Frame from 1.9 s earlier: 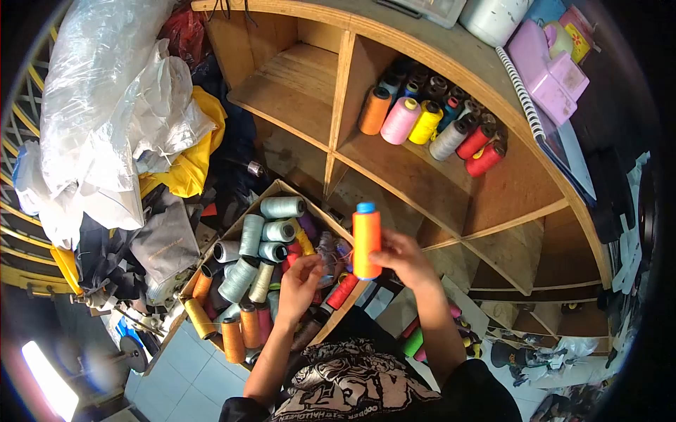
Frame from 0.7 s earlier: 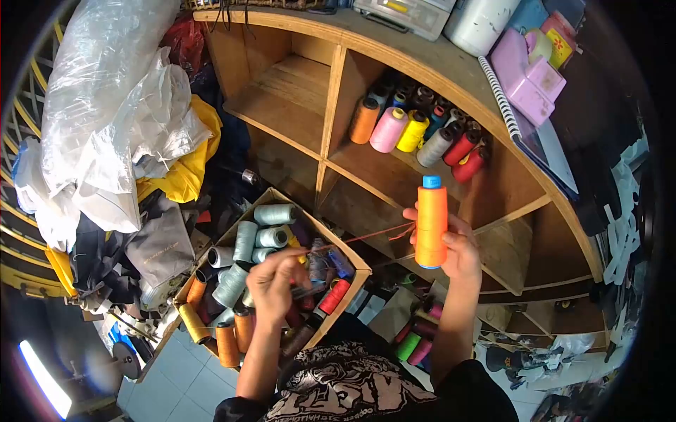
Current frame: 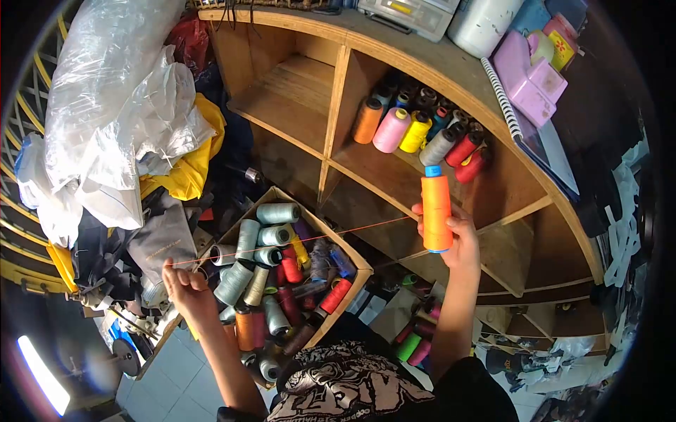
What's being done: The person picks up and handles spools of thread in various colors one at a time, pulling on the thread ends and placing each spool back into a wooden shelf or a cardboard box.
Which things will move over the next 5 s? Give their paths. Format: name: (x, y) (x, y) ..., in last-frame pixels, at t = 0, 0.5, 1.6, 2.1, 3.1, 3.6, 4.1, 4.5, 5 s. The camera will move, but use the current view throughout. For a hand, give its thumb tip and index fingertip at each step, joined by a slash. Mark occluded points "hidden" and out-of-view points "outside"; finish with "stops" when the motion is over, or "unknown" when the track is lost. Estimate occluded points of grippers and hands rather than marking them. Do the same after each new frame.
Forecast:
bright orange thread spool with blue core: (436, 210) (430, 208) (422, 270) (413, 337) (392, 238) (379, 270) (350, 256) (334, 267) (342, 265)
left hand: (165, 271)/(168, 259) (134, 285)/(133, 273) (176, 218)/(190, 217) (254, 253)/(261, 255) (322, 243)/(335, 250) (353, 272)/(350, 262) (327, 265)/(322, 263) (325, 278)/(330, 241) (323, 265)/(332, 239)
right hand: (450, 220)/(426, 194) (442, 216)/(423, 194) (429, 270)/(430, 253) (451, 299)/(410, 295) (393, 246)/(400, 235) (378, 276)/(380, 258) (366, 267)/(375, 251) (366, 252)/(345, 259) (365, 259)/(336, 263)

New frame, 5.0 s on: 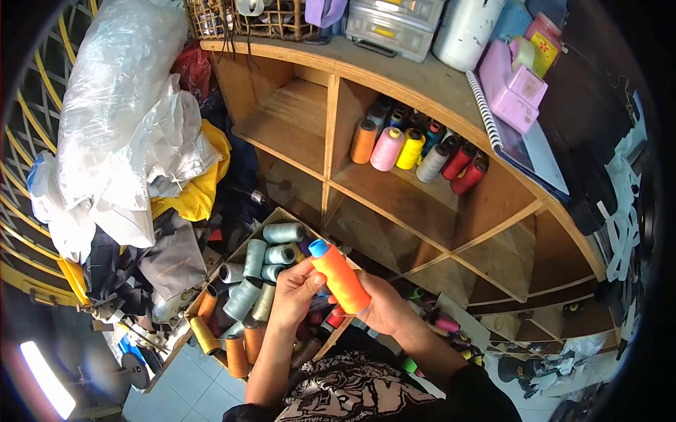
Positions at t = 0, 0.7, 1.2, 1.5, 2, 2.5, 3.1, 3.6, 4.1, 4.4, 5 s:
bright orange thread spool with blue core: (340, 277) (449, 180) (447, 169) stops
dark grey thread spool: hidden hidden hidden hidden (314, 297) (388, 253) (464, 181) (459, 187) stops
pale blue-green thread spool: (272, 272) (272, 272) (272, 272) (272, 272) (272, 272) (272, 272) (264, 268) (256, 263) (317, 268) (328, 249) (334, 251)
left hand: (323, 278)/(331, 254) (318, 314)/(314, 305) (316, 307)/(313, 301) (314, 306)/(312, 296) (325, 314)/(308, 291) (343, 292)/(326, 260) (283, 279)/(274, 259) (267, 272)/(241, 252) (290, 279)/(284, 254) (295, 274)/(296, 256) (328, 281)/(325, 262)
right hand: (362, 271)/(335, 277) (438, 185)/(453, 178) (435, 180)/(451, 172) (436, 180)/(450, 170) (359, 275)/(362, 253) (386, 261)/(395, 243) (451, 180)/(475, 177) (427, 215)/(460, 200) (345, 267)/(336, 257) (355, 257)/(348, 243) (352, 274)/(360, 239)

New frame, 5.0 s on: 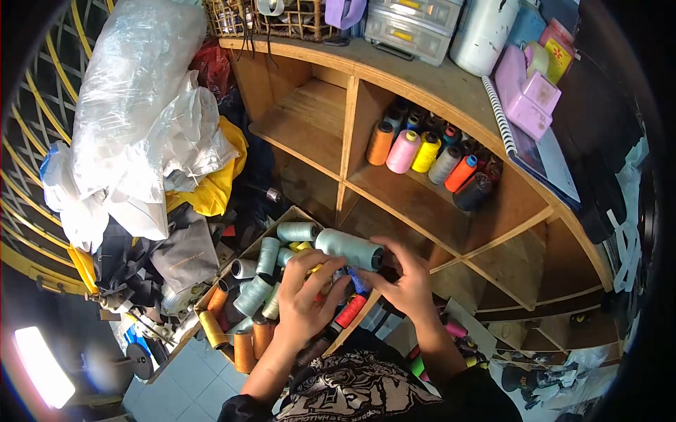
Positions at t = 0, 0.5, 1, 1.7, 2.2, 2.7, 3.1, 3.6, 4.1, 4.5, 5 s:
pale blue-green thread spool: (349, 250) (356, 248) (376, 229) (355, 262) (336, 247) (324, 253) (363, 219) (370, 156) stops
red thread spool: (310, 284) (310, 284) (310, 284) (310, 284) (310, 284) (310, 284) (310, 284) (310, 284) (309, 294) (317, 285) (314, 270)
left hand: (341, 280)/(340, 260) (359, 275)/(358, 264) (326, 302)/(338, 306) (328, 255)/(338, 251) (317, 257)/(328, 254) (317, 258)/(327, 251) (326, 263)/(328, 255) (317, 296)/(307, 280) (317, 294)/(305, 278) (320, 288)/(309, 274) (306, 283)/(306, 265)
right hand: (365, 274)/(374, 239) (367, 280)/(374, 246) (391, 249)/(406, 225) (383, 275)/(375, 246) (350, 271)/(360, 244) (348, 278)/(351, 260) (379, 246)/(387, 226) (373, 156)/(377, 134) (376, 203)/(382, 183) (335, 289)/(337, 267) (337, 280)/(330, 263)

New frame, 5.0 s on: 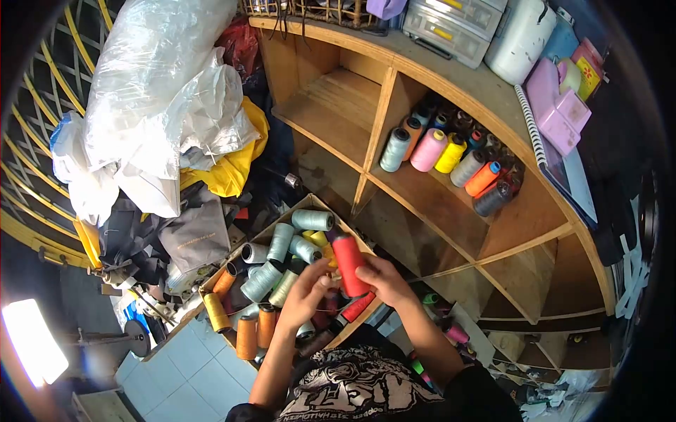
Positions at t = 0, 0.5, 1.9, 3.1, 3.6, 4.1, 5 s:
red thread spool: (351, 265) (388, 250) (391, 245) (361, 263) (344, 271) (342, 270) (352, 279)
left hand: (322, 275)/(323, 256) (343, 274)/(343, 261) (357, 282)/(363, 278) (354, 295)/(353, 259) (337, 289)/(328, 252) (337, 290)/(324, 253) (343, 297)/(337, 260)
right hand: (353, 274)/(346, 256) (408, 246)/(371, 240) (392, 252)/(386, 228) (358, 284)/(389, 226) (371, 273)/(376, 259) (420, 241)/(413, 240) (394, 252)/(394, 249)

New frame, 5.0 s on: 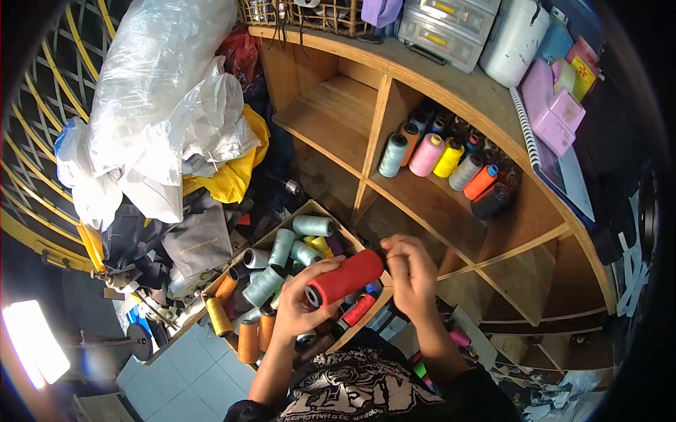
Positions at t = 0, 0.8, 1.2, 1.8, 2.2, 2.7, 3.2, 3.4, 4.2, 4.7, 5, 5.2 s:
red thread spool: (344, 279) (334, 275) (340, 285) (344, 282) (354, 295) (372, 290) (444, 176) (442, 169) stops
thick pale blue-green thread spool: (307, 335) (307, 335) (307, 335) (307, 335) (307, 335) (307, 335) (307, 335) (307, 335) (317, 294) (339, 270) (352, 276) (344, 274)
left hand: (342, 300)/(336, 263) (347, 291)/(331, 267) (346, 298)/(336, 272) (341, 298)/(343, 257) (345, 302)/(356, 278) (348, 293)/(356, 270) (319, 326)/(311, 304) (322, 341)/(316, 326) (312, 308)/(304, 284) (322, 292)/(333, 271) (344, 299)/(323, 248) (343, 297)/(327, 263)
right hand: (391, 255)/(391, 252) (344, 286)/(351, 274) (354, 274)/(360, 264) (344, 288)/(340, 272) (356, 296)/(346, 279) (379, 290)/(366, 276) (438, 179)/(448, 172) (436, 172)/(452, 161) (362, 277)/(361, 255) (360, 285)/(352, 263) (372, 285)/(364, 261) (370, 292)/(363, 259)

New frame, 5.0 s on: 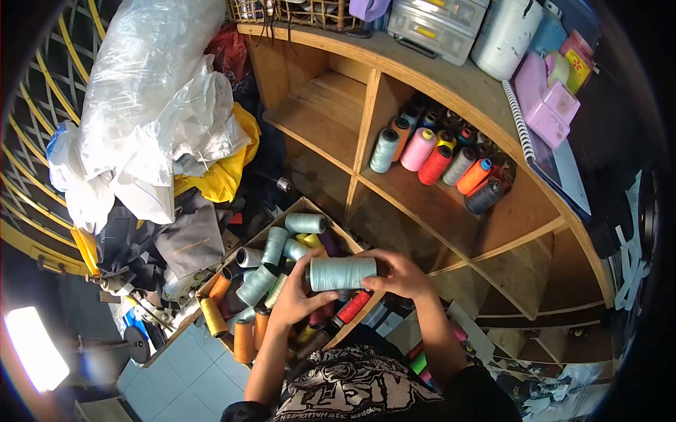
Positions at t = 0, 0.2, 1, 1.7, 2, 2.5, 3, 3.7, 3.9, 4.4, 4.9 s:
thick pale blue-green thread spool: (342, 273) (334, 272) (317, 269) (338, 272) (315, 267) (303, 268) (276, 264) (276, 281) (279, 284) (300, 288) (322, 311)
left hand: (337, 297)/(314, 246) (335, 295)/(319, 261) (329, 288)/(300, 258) (330, 288)/(313, 267) (325, 285)/(301, 260) (307, 286)/(300, 263) (279, 284)/(275, 260) (270, 299)/(274, 265) (272, 299)/(277, 266) (286, 298)/(291, 270) (328, 307)/(302, 274)
right hand: (365, 282)/(357, 258) (363, 289)/(354, 256) (368, 256)/(370, 254) (370, 267)/(381, 229) (354, 273)/(348, 270) (361, 276)/(353, 280) (380, 258)/(367, 263) (337, 255)/(324, 261) (356, 261)/(347, 271) (368, 253)/(361, 262) (338, 269)/(340, 266)

